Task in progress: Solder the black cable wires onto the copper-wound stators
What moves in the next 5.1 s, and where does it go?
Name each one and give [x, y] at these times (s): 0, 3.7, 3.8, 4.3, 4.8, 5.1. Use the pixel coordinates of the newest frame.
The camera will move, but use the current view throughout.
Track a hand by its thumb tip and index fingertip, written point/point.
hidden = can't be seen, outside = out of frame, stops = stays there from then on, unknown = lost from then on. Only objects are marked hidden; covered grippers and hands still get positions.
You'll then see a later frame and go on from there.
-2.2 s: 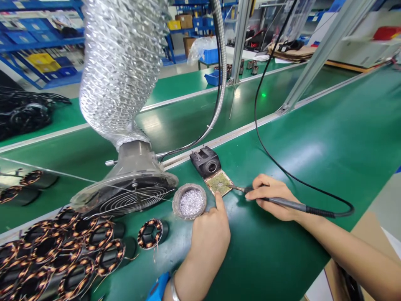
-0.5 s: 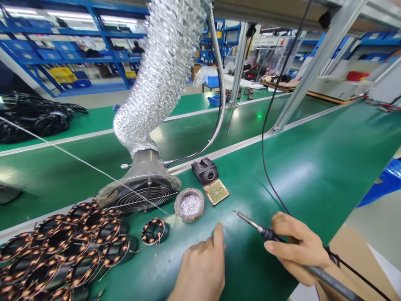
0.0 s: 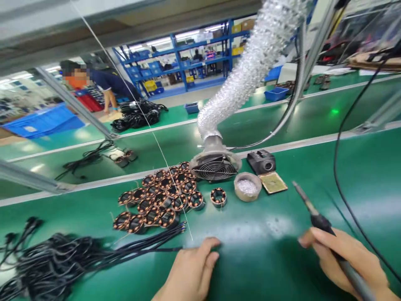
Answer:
soldering iron: hidden hidden hidden [242, 275] [186, 268] [152, 264]
copper-wound stator with cable: [122, 161] [85, 166] [84, 172] [82, 192] [78, 224] [78, 224]
solder wire: [149, 125] hidden hidden hidden [114, 194] [145, 167]
left hand: [211, 251]/[220, 247] [89, 170]/[84, 168] [86, 178]/[86, 174] unknown

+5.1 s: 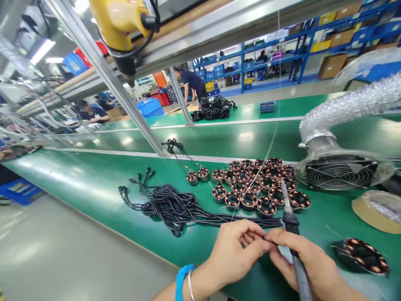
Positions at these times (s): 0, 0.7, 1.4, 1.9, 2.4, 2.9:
soldering iron: [293, 238] [277, 211] [280, 205] stops
solder wire: [271, 146] [206, 140] [211, 138] [215, 136] [216, 138] hidden
left hand: [271, 243]/[269, 241] [193, 166]/[192, 166] [191, 163]/[191, 161] stops
right hand: [275, 243]/[268, 240] [259, 213]/[259, 208] [264, 213]/[263, 208] stops

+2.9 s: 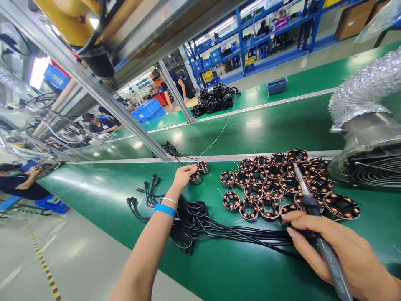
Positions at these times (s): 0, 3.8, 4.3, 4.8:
soldering iron: [316, 222] hidden outside outside
solder wire: hidden hidden [310, 93] [287, 97]

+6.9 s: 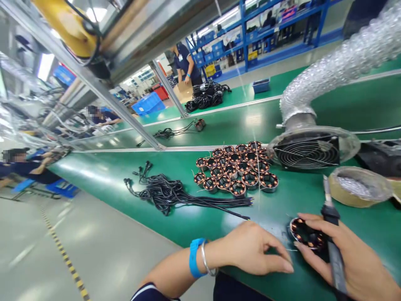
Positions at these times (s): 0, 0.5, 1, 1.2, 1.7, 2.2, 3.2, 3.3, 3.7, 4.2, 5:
soldering iron: [333, 236] [332, 235] [332, 234] [334, 234] [333, 239] [361, 258] [300, 224] [307, 220] [310, 228] [374, 244] [399, 263]
copper-wound stator: [307, 234] [307, 234] [307, 234] [307, 234] [305, 233] [314, 230] [294, 224] [292, 223] [286, 221] [307, 225] [307, 225]
black power cable: hidden hidden [168, 226] [174, 225] [186, 216] [213, 220] [213, 220] [208, 218] [201, 213] [201, 211] [204, 209]
solder wire: [254, 134] [216, 125] [239, 158] [221, 132] [224, 119] [249, 104] [247, 101] [245, 103] [241, 107] [245, 113] [252, 114]
left hand: [291, 263]/[289, 261] [172, 167]/[176, 172] [249, 205]/[247, 207] [252, 216]/[249, 213] [231, 229]/[231, 231] [290, 235]/[291, 246] [282, 221]/[283, 230] [282, 219]/[279, 227] [285, 215]/[273, 222] [278, 209]/[273, 214] [277, 208]/[273, 213]

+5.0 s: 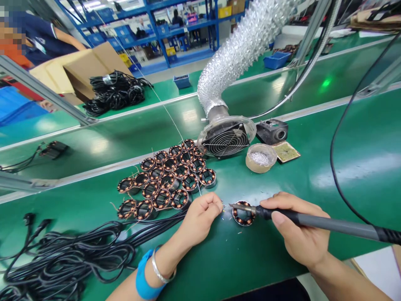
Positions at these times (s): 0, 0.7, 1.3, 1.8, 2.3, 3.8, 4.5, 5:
soldering iron: [294, 217] [288, 248] [286, 253] [285, 250] [290, 249] [291, 249] [291, 248] [266, 221]
solder wire: [168, 114] [170, 118] [170, 118] [169, 118] [169, 119] [167, 119] [167, 118] [160, 120]
left hand: [220, 206]/[218, 213] [221, 205]/[218, 214] [220, 205]/[218, 214] [220, 207]/[218, 214] [220, 207]/[218, 214] [221, 207]/[218, 215] [220, 207]/[218, 214] [229, 211]/[221, 224]
right hand: [273, 209]/[263, 208] [265, 235]/[252, 226] [267, 238]/[253, 230] [267, 238]/[254, 230] [272, 236]/[257, 225] [272, 237]/[258, 227] [272, 237]/[259, 225] [248, 213]/[238, 206]

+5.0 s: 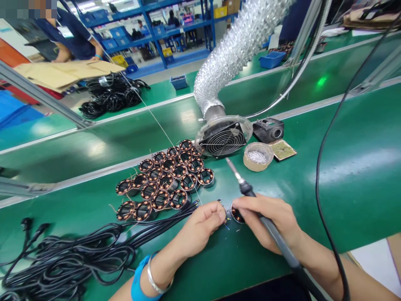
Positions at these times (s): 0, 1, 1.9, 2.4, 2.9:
soldering iron: [263, 217] [245, 225] [248, 222] [298, 235] [298, 225]
copper-wound stator: [238, 212] [233, 222] [234, 218] [243, 214] [243, 214]
black power cable: [130, 269] [123, 285] [146, 275] [154, 271] [154, 270]
solder wire: [157, 121] [140, 117] [141, 117] [145, 123] [150, 128]
left hand: [227, 209]/[220, 222] [229, 219]/[229, 227] [223, 216]/[223, 223] stops
right hand: [245, 211]/[235, 204] [236, 225]/[220, 213] [238, 213]/[226, 214] [272, 227]/[257, 210] [275, 221]/[265, 216]

